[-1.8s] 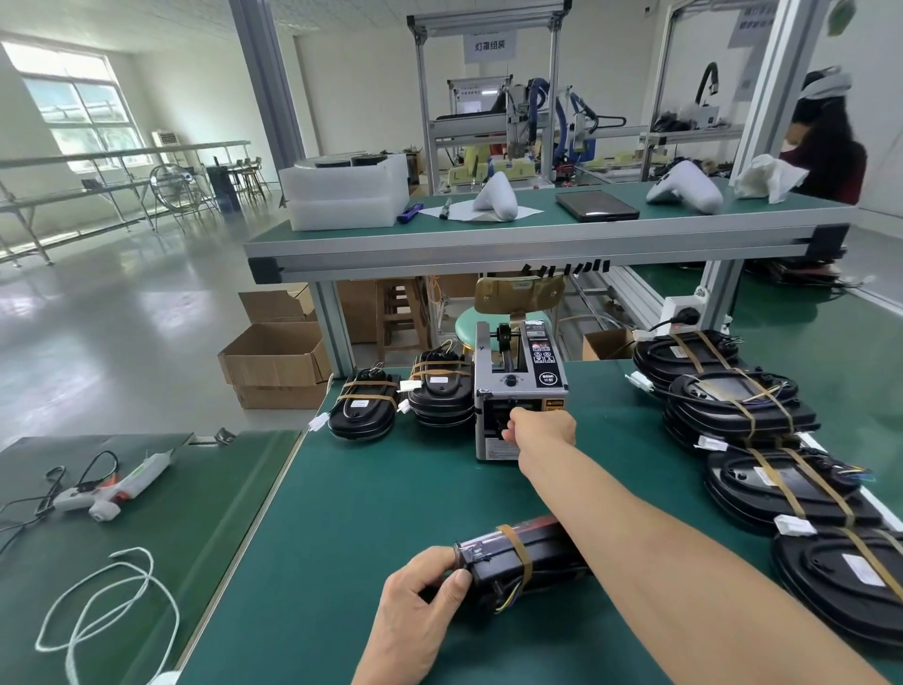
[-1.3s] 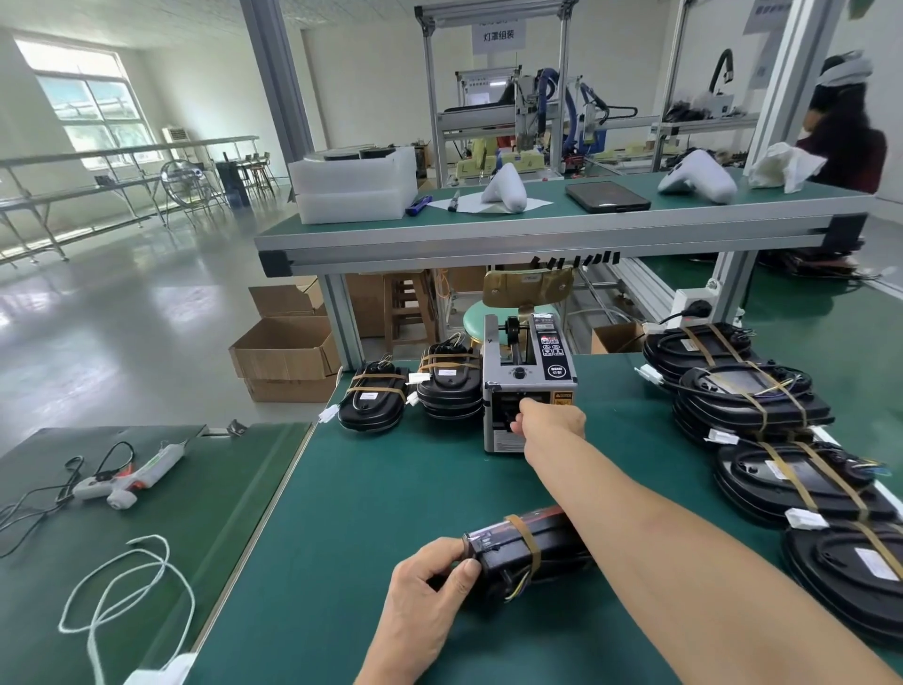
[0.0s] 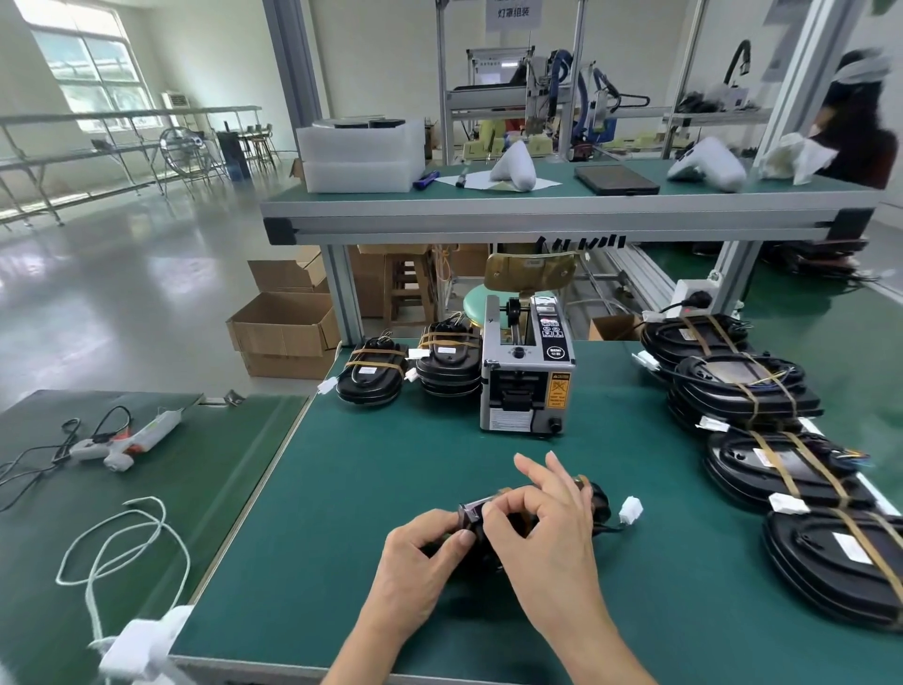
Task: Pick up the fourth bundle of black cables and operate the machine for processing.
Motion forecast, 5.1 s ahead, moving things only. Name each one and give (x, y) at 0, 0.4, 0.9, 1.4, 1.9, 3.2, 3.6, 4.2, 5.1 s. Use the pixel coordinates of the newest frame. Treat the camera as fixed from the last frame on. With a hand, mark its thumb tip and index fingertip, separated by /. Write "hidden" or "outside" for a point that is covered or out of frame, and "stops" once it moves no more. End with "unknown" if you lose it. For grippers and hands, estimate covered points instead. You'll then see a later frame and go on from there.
right hand: (487, 507)/(490, 528) (486, 511)/(490, 527) (485, 509)/(492, 530) (483, 507)/(494, 523) (484, 503)/(500, 509) (524, 391)/(527, 391) (517, 392)/(529, 394) (588, 425)/(588, 436) (570, 483)/(571, 493)

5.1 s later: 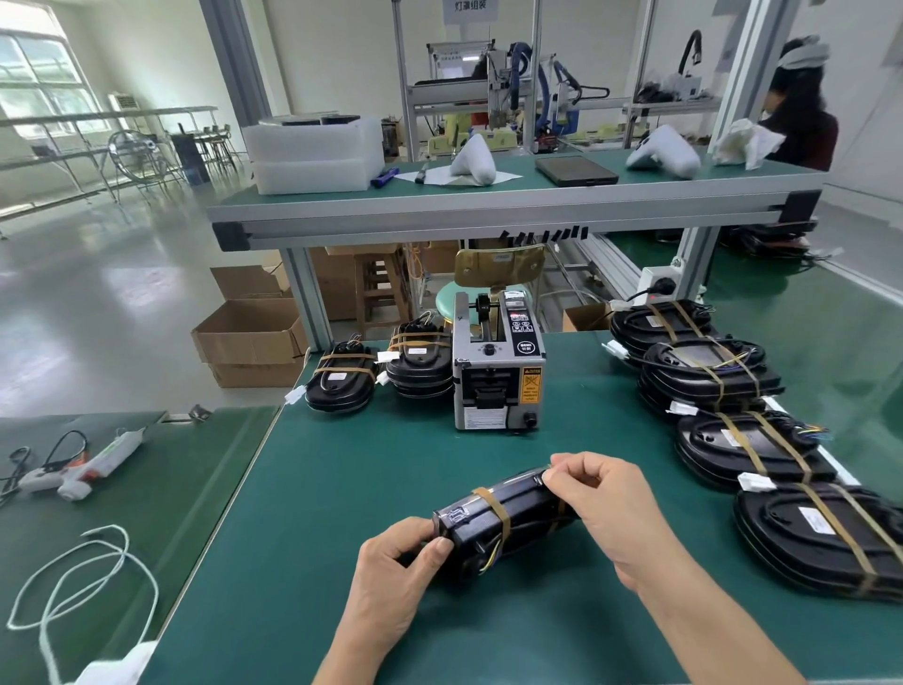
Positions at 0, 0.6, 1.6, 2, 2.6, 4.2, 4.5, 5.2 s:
black oval cable assembly with rubber bands: (509, 524) (509, 524) (508, 523) (506, 521) (501, 519) (462, 543) (482, 542) (481, 536)
right hand: (546, 479)/(547, 489) (546, 478)/(544, 479) (538, 466)/(551, 465) (548, 467)/(545, 461) (535, 454)/(541, 466) (416, 570)/(426, 509) (483, 473)/(476, 447) (495, 392)/(489, 392)

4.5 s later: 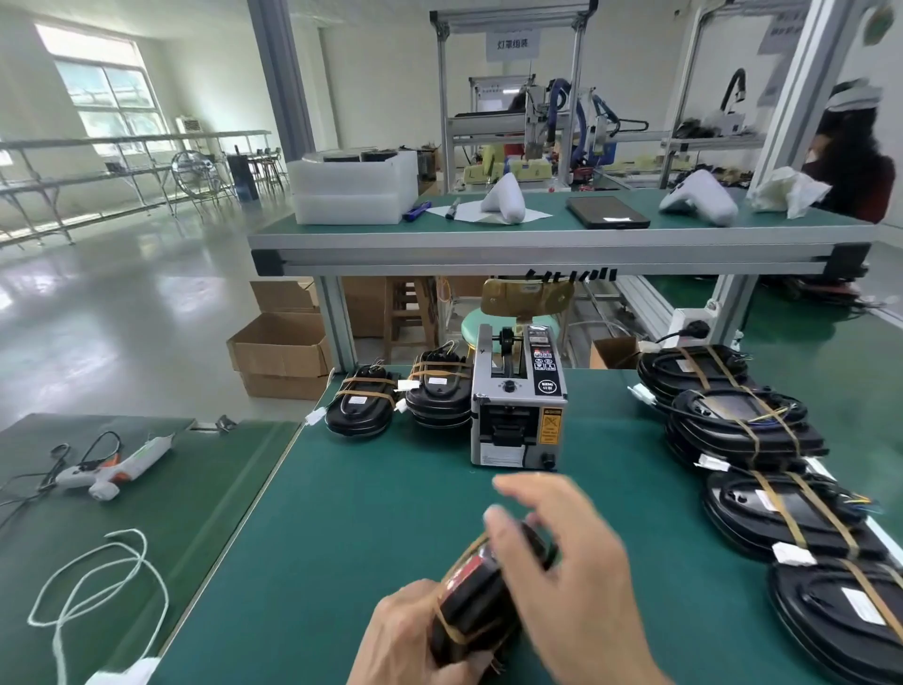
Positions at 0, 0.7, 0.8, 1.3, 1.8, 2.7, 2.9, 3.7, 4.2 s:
small piece of black tape: hidden hidden hidden hidden hidden (604, 461) (588, 475) (520, 533) (518, 533)
left hand: (495, 653)/(501, 585) (495, 655)/(491, 588) (496, 657)/(491, 587) (493, 662)/(479, 604) (494, 665)/(487, 592) (492, 658)/(478, 606) (491, 657)/(471, 615) stops
right hand: (491, 527)/(485, 497) (512, 430)/(506, 431) (513, 430)/(510, 430) (512, 425)/(513, 430) (512, 424)/(514, 429) (607, 467)/(601, 477) (536, 543)/(542, 544) (521, 548)/(518, 550) (521, 548)/(518, 550)

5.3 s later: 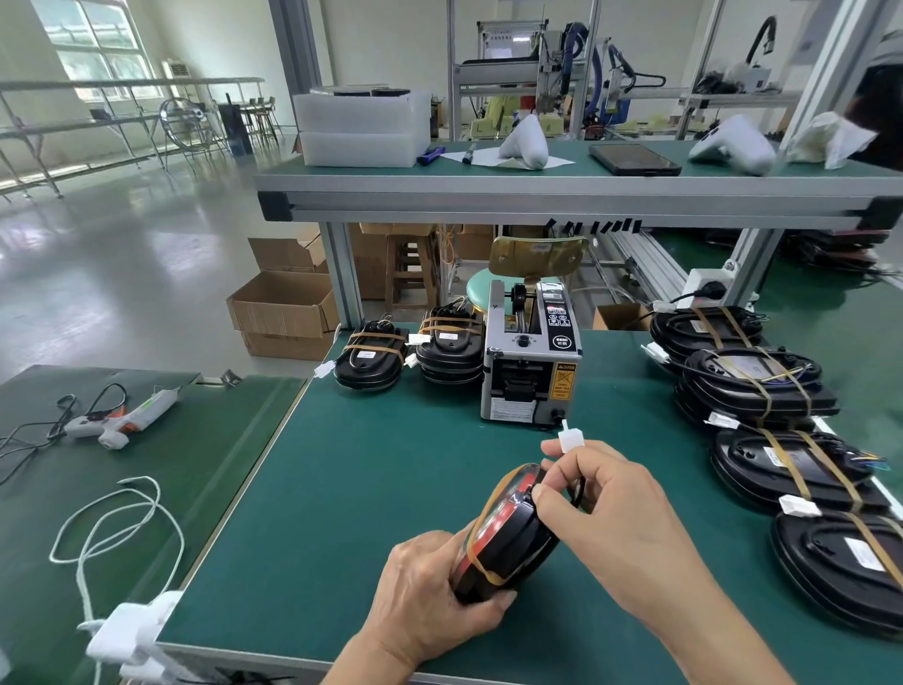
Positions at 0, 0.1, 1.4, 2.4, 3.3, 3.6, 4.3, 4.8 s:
black oval cable assembly with rubber bands: (509, 534) (509, 533) (512, 535) (505, 530) (498, 525) (496, 528) (519, 515) (520, 518)
left hand: (505, 596)/(485, 556) (505, 595)/(485, 555) (506, 597)/(491, 549) (504, 590)/(492, 546) (510, 569)/(490, 489) (499, 578)/(482, 517) (504, 583)/(475, 516) (509, 587)/(479, 522)
right hand: (538, 497)/(539, 491) (540, 498)/(539, 493) (546, 471)/(536, 461) (572, 476)/(541, 439) (470, 522)/(500, 480) (482, 480)/(472, 461) (530, 390)/(526, 401) (525, 383)/(526, 383)

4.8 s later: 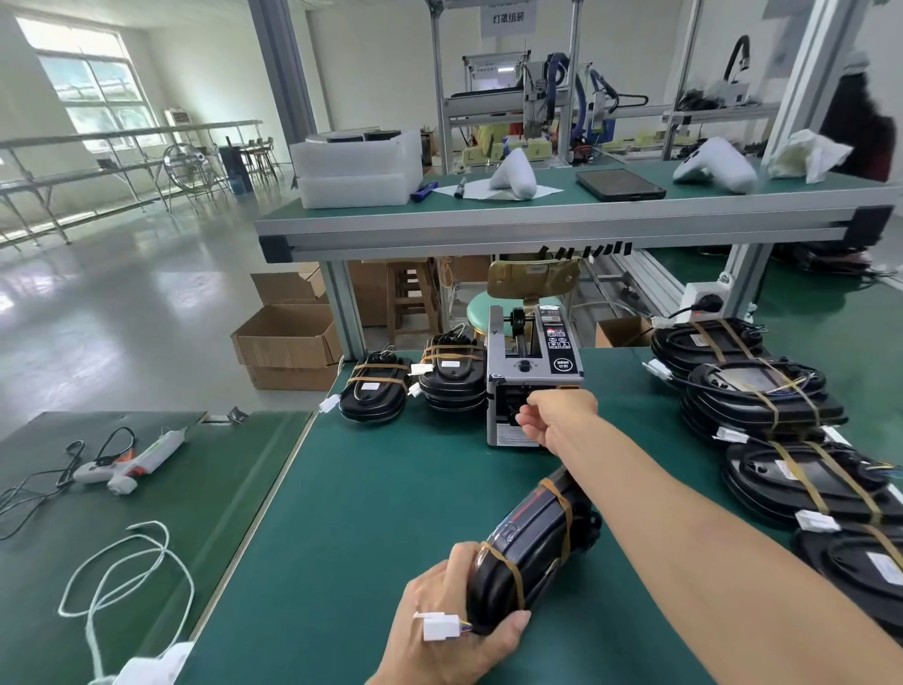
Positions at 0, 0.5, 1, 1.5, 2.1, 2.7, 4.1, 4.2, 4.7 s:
black oval cable assembly with rubber bands: (532, 548) (530, 551) (526, 559) (520, 561) stops
right hand: (529, 407)/(531, 407) (531, 409)/(534, 409) (517, 461)/(520, 476) (521, 537)/(528, 556) (519, 535)/(529, 554) (517, 535)/(530, 553) (519, 523)/(531, 531) (506, 533)/(528, 525) (500, 520)/(517, 499)

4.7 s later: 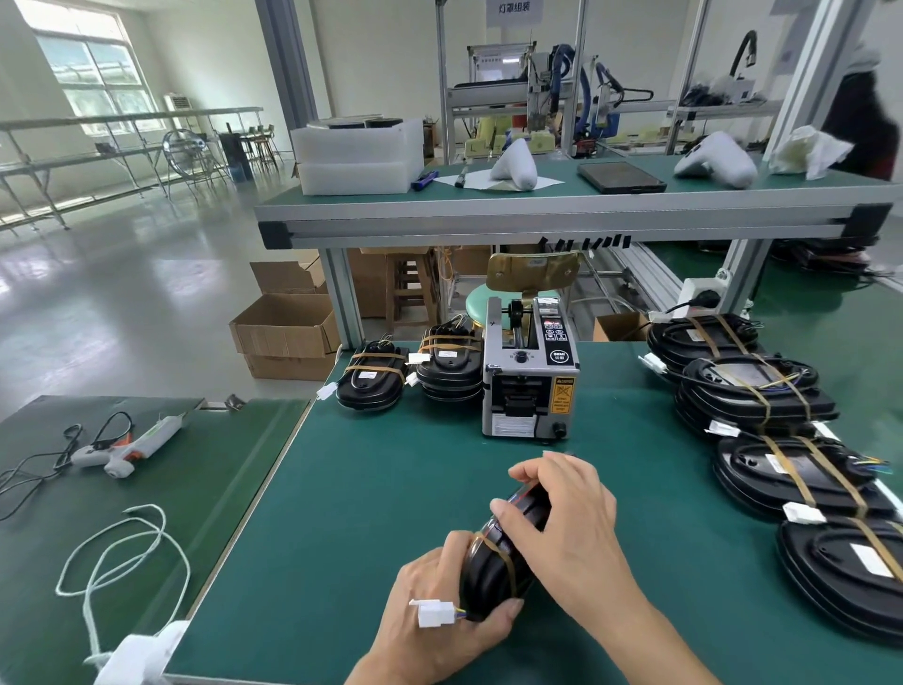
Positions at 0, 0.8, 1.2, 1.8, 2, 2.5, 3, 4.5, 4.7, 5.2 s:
black oval cable assembly with rubber bands: (511, 548) (519, 537) (533, 545) (526, 541) stops
left hand: (517, 608)/(482, 555) (525, 610)/(490, 545) (520, 615)/(487, 558) (509, 610)/(473, 575) (508, 608)/(474, 570) (511, 610)/(469, 575) stops
right hand: (493, 506)/(510, 486) (516, 471)/(549, 477) (512, 403)/(519, 416) (532, 401)/(530, 399) (528, 401)/(527, 399) (525, 399)/(535, 398) (575, 455)/(576, 465) (570, 457)/(570, 463) (573, 459)/(577, 470) (573, 461)/(578, 472)

